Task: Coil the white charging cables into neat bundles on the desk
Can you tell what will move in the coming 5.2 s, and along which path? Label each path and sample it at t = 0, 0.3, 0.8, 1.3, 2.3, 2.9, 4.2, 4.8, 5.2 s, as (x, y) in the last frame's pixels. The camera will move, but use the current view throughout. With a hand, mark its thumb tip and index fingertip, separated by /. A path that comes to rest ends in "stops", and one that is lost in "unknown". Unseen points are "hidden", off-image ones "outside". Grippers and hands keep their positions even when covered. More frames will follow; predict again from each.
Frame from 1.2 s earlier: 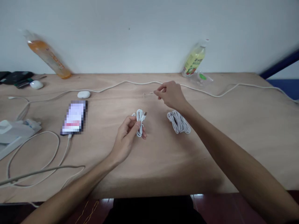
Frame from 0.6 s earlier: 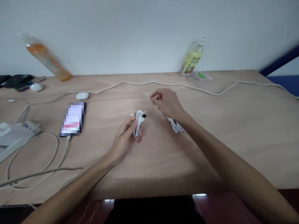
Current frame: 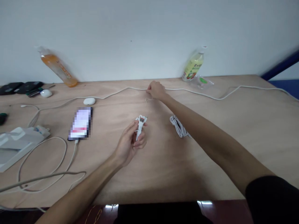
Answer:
coiled white USB charging cable: (140, 126) (142, 128) (144, 127) (144, 127) (146, 135) (138, 129) (132, 127) (139, 128) (138, 128)
white twist tie: (147, 91) (153, 93) (151, 108) (148, 130) (156, 126) (148, 128) (146, 123) (152, 126) (152, 125)
left hand: (141, 122)/(146, 127) (140, 120)/(151, 125) (150, 125)/(151, 128) (148, 124)/(148, 126) (153, 139)/(154, 135) (151, 124)/(144, 137) (146, 125)/(143, 131) (154, 128)/(149, 136) (154, 128)/(148, 134)
right hand: (148, 92)/(147, 92) (154, 94)/(152, 97) (146, 132)/(143, 135) (150, 129)/(150, 133) (161, 124)/(160, 129) (153, 128)/(155, 132) (156, 124)/(157, 131) (157, 125)/(157, 128) (154, 122)/(157, 128)

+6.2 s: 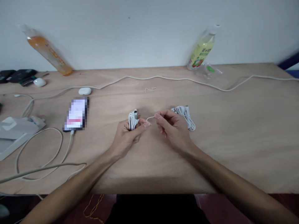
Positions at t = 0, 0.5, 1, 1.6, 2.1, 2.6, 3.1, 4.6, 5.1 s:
coiled white USB charging cable: (133, 121) (135, 120) (133, 120) (134, 119) (133, 120) (145, 124) (142, 122) (148, 119) (149, 119)
white twist tie: (150, 118) (145, 127) (145, 125) (145, 123) (144, 119) (139, 127) (142, 130) hidden hidden
left hand: (154, 123)/(147, 126) (152, 122)/(142, 129) (150, 119)/(145, 127) (149, 119)/(144, 127) (136, 111)/(144, 117) (131, 109)/(149, 133) (141, 118)/(145, 110) (148, 120)/(151, 121) (148, 121)/(152, 111)
right hand: (153, 114)/(155, 121) (150, 123)/(149, 127) (149, 122)/(149, 126) (147, 121)/(149, 127) (148, 121)/(150, 127) (145, 130)/(142, 133) (146, 129)/(142, 134) (150, 127)/(145, 130) (149, 126)/(146, 132)

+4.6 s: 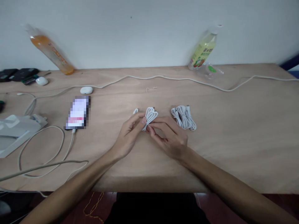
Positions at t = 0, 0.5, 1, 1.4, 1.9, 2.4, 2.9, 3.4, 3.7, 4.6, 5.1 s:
coiled white USB charging cable: (149, 118) (150, 118) (152, 117) (149, 117) (148, 116) (148, 116) (150, 116) (149, 120) (152, 121) (149, 128) (153, 120)
left hand: (149, 119)/(152, 120) (149, 120)/(153, 110) (151, 122)/(154, 122) (150, 119)/(152, 120) (149, 117)/(151, 120) (149, 117)/(151, 119) (151, 117)/(152, 120) (150, 121)/(147, 109) (147, 125)/(156, 116) (151, 122)/(152, 110) (154, 128)/(154, 118)
right hand: (151, 126)/(146, 129) (150, 125)/(148, 131) (151, 125)/(148, 130) (150, 125)/(145, 126) (150, 122)/(148, 125) (149, 123)/(148, 125) (150, 121)/(149, 128) (151, 119)/(153, 127) (154, 118)/(155, 126) (151, 126)/(156, 132) (154, 121)/(161, 129)

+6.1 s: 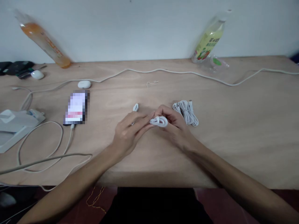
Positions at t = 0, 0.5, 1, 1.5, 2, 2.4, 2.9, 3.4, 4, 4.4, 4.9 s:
coiled white USB charging cable: (158, 121) (152, 120) (152, 116) (151, 115) (152, 116) (152, 116) (154, 120) (152, 118) (151, 117) stops
left hand: (152, 125)/(158, 117) (156, 119)/(154, 119) (154, 117)/(154, 114) (154, 116)/(152, 113) (154, 118)/(154, 113) (154, 119)/(154, 114) (159, 122)/(157, 119) (157, 119)/(156, 119) (154, 116)/(155, 114) (152, 114)/(154, 114) (152, 114)/(152, 113)
right hand: (153, 117)/(160, 124) (154, 121)/(160, 126) (156, 113)/(157, 122) (152, 115)/(155, 119) (152, 114)/(158, 121) (152, 114)/(158, 120) (155, 121)/(157, 120) (152, 117)/(155, 121) (153, 113)/(155, 121) (152, 114)/(154, 113) (150, 117)/(153, 116)

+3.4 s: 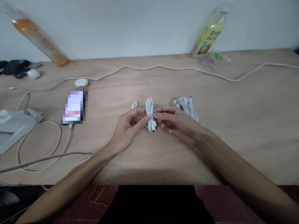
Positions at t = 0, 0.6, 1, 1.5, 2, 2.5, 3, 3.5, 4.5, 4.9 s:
coiled white USB charging cable: (151, 116) (149, 115) (149, 113) (148, 113) (146, 115) (146, 116) (146, 117) (146, 117) (144, 122) (145, 124)
white twist tie: (152, 117) (151, 115) (150, 114) (149, 115) (148, 116) (148, 118) (148, 118) (148, 119) (147, 123) (147, 123)
left hand: (156, 117)/(155, 117) (153, 114)/(154, 112) (151, 112)/(153, 111) (151, 112)/(151, 111) (152, 112)/(149, 115) (152, 113)/(150, 116) (151, 114)/(149, 116) (153, 114)/(148, 117) (151, 111)/(151, 107) (153, 114)/(149, 115)
right hand: (150, 115)/(154, 119) (151, 111)/(154, 119) (151, 112)/(153, 111) (149, 115)/(152, 114) (147, 116)/(152, 118) (147, 118)/(152, 122) (150, 118)/(151, 123) (151, 117)/(148, 120) (149, 120)/(149, 125) (149, 119)/(149, 125)

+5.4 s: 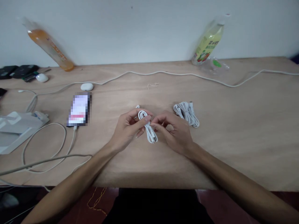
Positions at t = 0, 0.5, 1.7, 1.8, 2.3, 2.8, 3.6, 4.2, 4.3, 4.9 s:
coiled white USB charging cable: (148, 127) (149, 126) (150, 116) (150, 116) (150, 116) (150, 117) (150, 117) (149, 121) (150, 121) (153, 125)
white twist tie: (149, 125) (150, 124) (151, 114) (151, 114) (150, 114) (150, 114) (150, 115) (151, 117) (152, 118) (154, 121)
left hand: (155, 117)/(153, 118) (155, 117)/(153, 117) (154, 119)/(148, 110) (154, 119)/(148, 110) (152, 119)/(150, 110) (153, 118)/(148, 104) (155, 119)/(148, 109) (154, 121)/(150, 120) (156, 122)/(150, 121) (158, 127)/(152, 122)
right hand: (151, 122)/(151, 127) (153, 121)/(152, 125) (150, 121)/(151, 118) (150, 120)/(151, 119) (153, 120)/(148, 120) (153, 119)/(148, 119) (152, 119)/(148, 121) (153, 117)/(148, 118) (153, 117)/(150, 120) (156, 120)/(155, 124)

